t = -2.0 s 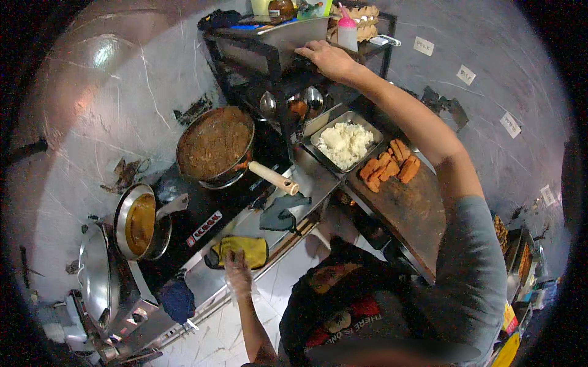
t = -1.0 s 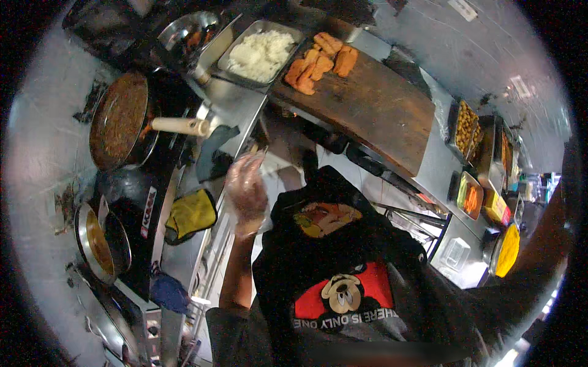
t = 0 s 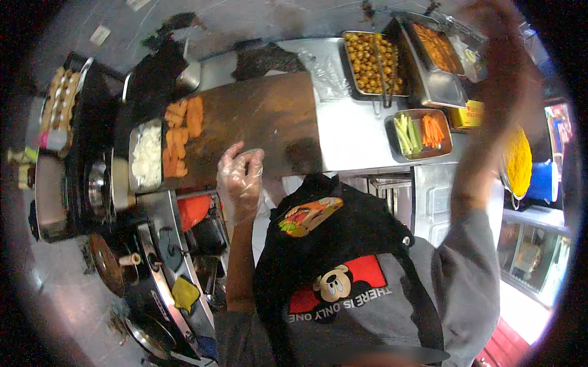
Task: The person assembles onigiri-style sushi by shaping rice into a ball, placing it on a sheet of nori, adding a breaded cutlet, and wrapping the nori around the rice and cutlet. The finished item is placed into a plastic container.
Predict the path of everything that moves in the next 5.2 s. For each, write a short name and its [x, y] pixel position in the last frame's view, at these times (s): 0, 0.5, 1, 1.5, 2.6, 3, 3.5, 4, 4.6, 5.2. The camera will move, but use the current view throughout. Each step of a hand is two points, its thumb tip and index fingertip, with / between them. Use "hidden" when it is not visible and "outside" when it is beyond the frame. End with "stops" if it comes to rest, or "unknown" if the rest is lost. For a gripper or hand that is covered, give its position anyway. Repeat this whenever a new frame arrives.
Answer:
nori sheet: [282, 61] [282, 61] [282, 61] [282, 61] [282, 61] [282, 61] [282, 61] [278, 60] [254, 58] [249, 128]
left hand: [256, 159]/[251, 147] [332, 97]/[329, 93] [314, 101]/[312, 97] [315, 125]/[315, 112] [319, 115]/[322, 104] [335, 132]/[330, 132] [154, 193]/[153, 195] [144, 169]/[145, 177] [144, 167]/[143, 172] [146, 163]/[150, 173]
right hand: [462, 21]/[439, 13] [344, 102]/[336, 106] [347, 98]/[344, 94] [326, 97]/[315, 95] [341, 42]/[325, 47] [322, 34]/[338, 24] [312, 63]/[317, 59] [312, 63]/[318, 60] [289, 65]/[293, 74] [279, 143]/[286, 150]

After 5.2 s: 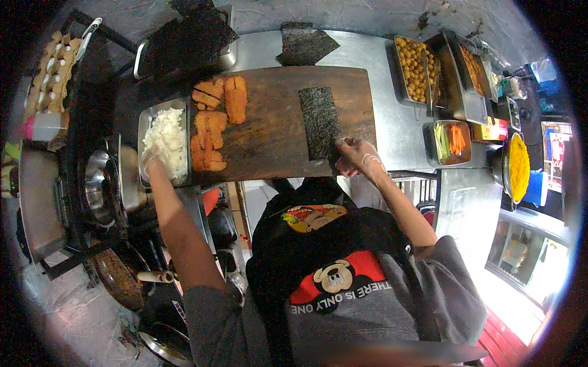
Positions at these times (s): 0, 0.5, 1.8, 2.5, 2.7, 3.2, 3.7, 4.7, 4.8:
white rice ball: hidden hidden [326, 120] [322, 137] [322, 138] [323, 139] [327, 140] [321, 142] [321, 142]
left hand: [157, 144]/[161, 156] [160, 150]/[154, 152] [314, 133]/[308, 105] [304, 147]/[302, 123] [294, 145]/[290, 123] [311, 148]/[311, 125] [322, 153]/[323, 124] [290, 142]/[294, 125] [291, 146]/[294, 128]
right hand: [338, 141]/[340, 148] [350, 143]/[362, 137] [344, 112]/[337, 107] [343, 138]/[343, 130] [356, 138]/[352, 130] [338, 141]/[340, 133] [333, 154]/[336, 128] [345, 145]/[347, 135] [344, 145]/[346, 136]

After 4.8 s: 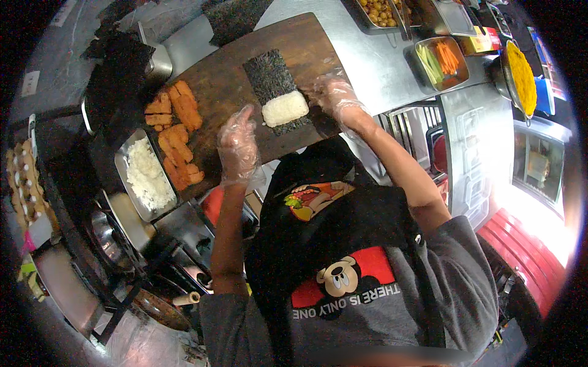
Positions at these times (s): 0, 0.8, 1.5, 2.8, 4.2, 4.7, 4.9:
breaded cutlet strip: hidden hidden [183, 177] [278, 98] stops
breaded cutlet strip: hidden hidden hidden [172, 173] [168, 170] [265, 127] [287, 128]
left hand: [254, 126]/[248, 107] [232, 131]/[222, 122] [187, 161]/[193, 155] [265, 100]/[265, 94] [171, 171]/[169, 170] [257, 125]/[248, 115] [267, 129]/[258, 118]
right hand: [313, 99]/[311, 88] [309, 102]/[305, 76] [300, 107]/[290, 94] [294, 86]/[292, 84] [335, 83]/[331, 76] [294, 135]/[290, 122] [309, 124]/[308, 118]

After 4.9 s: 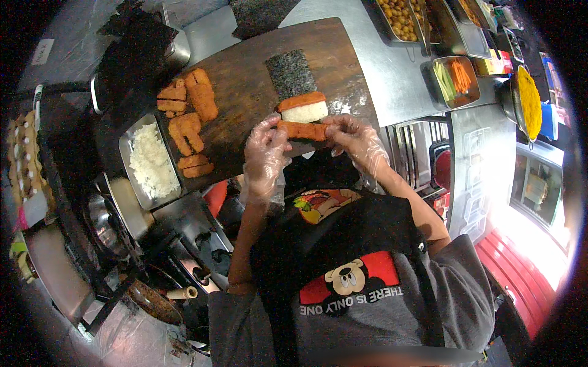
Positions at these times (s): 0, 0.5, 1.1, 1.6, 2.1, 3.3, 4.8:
breaded cutlet strip: [301, 101] [301, 101] [302, 102] [301, 101] [301, 102] [312, 99] [288, 105]
breaded cutlet strip: [304, 131] [304, 114] [304, 114] [304, 115] [304, 114] [312, 111] [292, 117]
left hand: [284, 130]/[276, 118] [291, 124]/[275, 108] [289, 124]/[280, 108] [288, 130]/[274, 100] [297, 126]/[291, 101] [298, 118]/[299, 102] [288, 79]/[280, 53]
right hand: [326, 130]/[325, 124] [329, 108]/[334, 101] [326, 107]/[325, 95] [333, 113]/[332, 94] [325, 121]/[312, 97] [329, 123]/[333, 97] [311, 116]/[299, 99]

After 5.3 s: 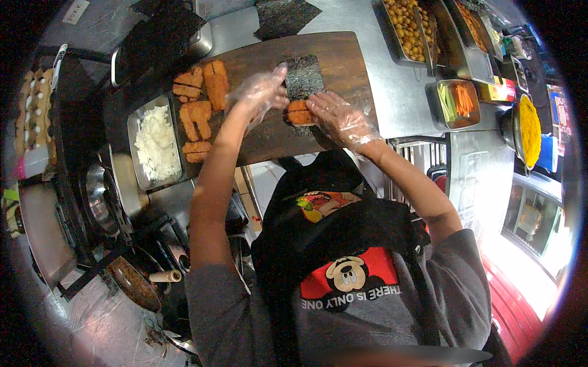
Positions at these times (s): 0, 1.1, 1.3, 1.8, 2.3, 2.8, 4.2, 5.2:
breaded cutlet strip: [300, 118] [302, 116] [301, 116] [303, 116] [306, 120] [304, 112] [310, 90] hidden
left hand: [289, 71]/[285, 82] [304, 85]/[296, 72] [304, 81]/[292, 74] [301, 91]/[287, 93] [306, 101]/[287, 89] [305, 94]/[296, 94] [302, 99]/[299, 92] [315, 106]/[309, 77]
right hand: [319, 121]/[311, 102] [323, 120]/[310, 101] [322, 120]/[309, 101] [322, 122]/[311, 101] [328, 124]/[312, 104] [321, 134]/[311, 99] [314, 107]/[302, 92] [313, 88]/[307, 82]

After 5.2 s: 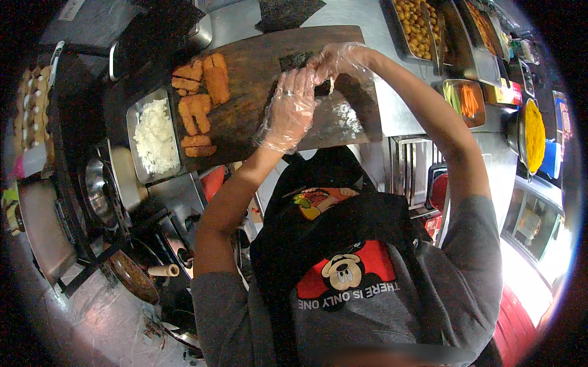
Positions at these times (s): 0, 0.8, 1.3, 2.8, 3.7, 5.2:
nori sheet: [301, 66] [311, 70] [312, 70] [300, 71] [304, 85] [315, 76]
left hand: [316, 101]/[311, 71] [312, 88]/[303, 61] [312, 88]/[302, 63] [291, 96]/[294, 71] [303, 97]/[296, 84] [306, 87]/[310, 82]
right hand: [315, 82]/[309, 76] [326, 71]/[331, 58] [327, 78]/[327, 53] [319, 90]/[305, 67] [310, 95]/[301, 69] [315, 81]/[312, 75]

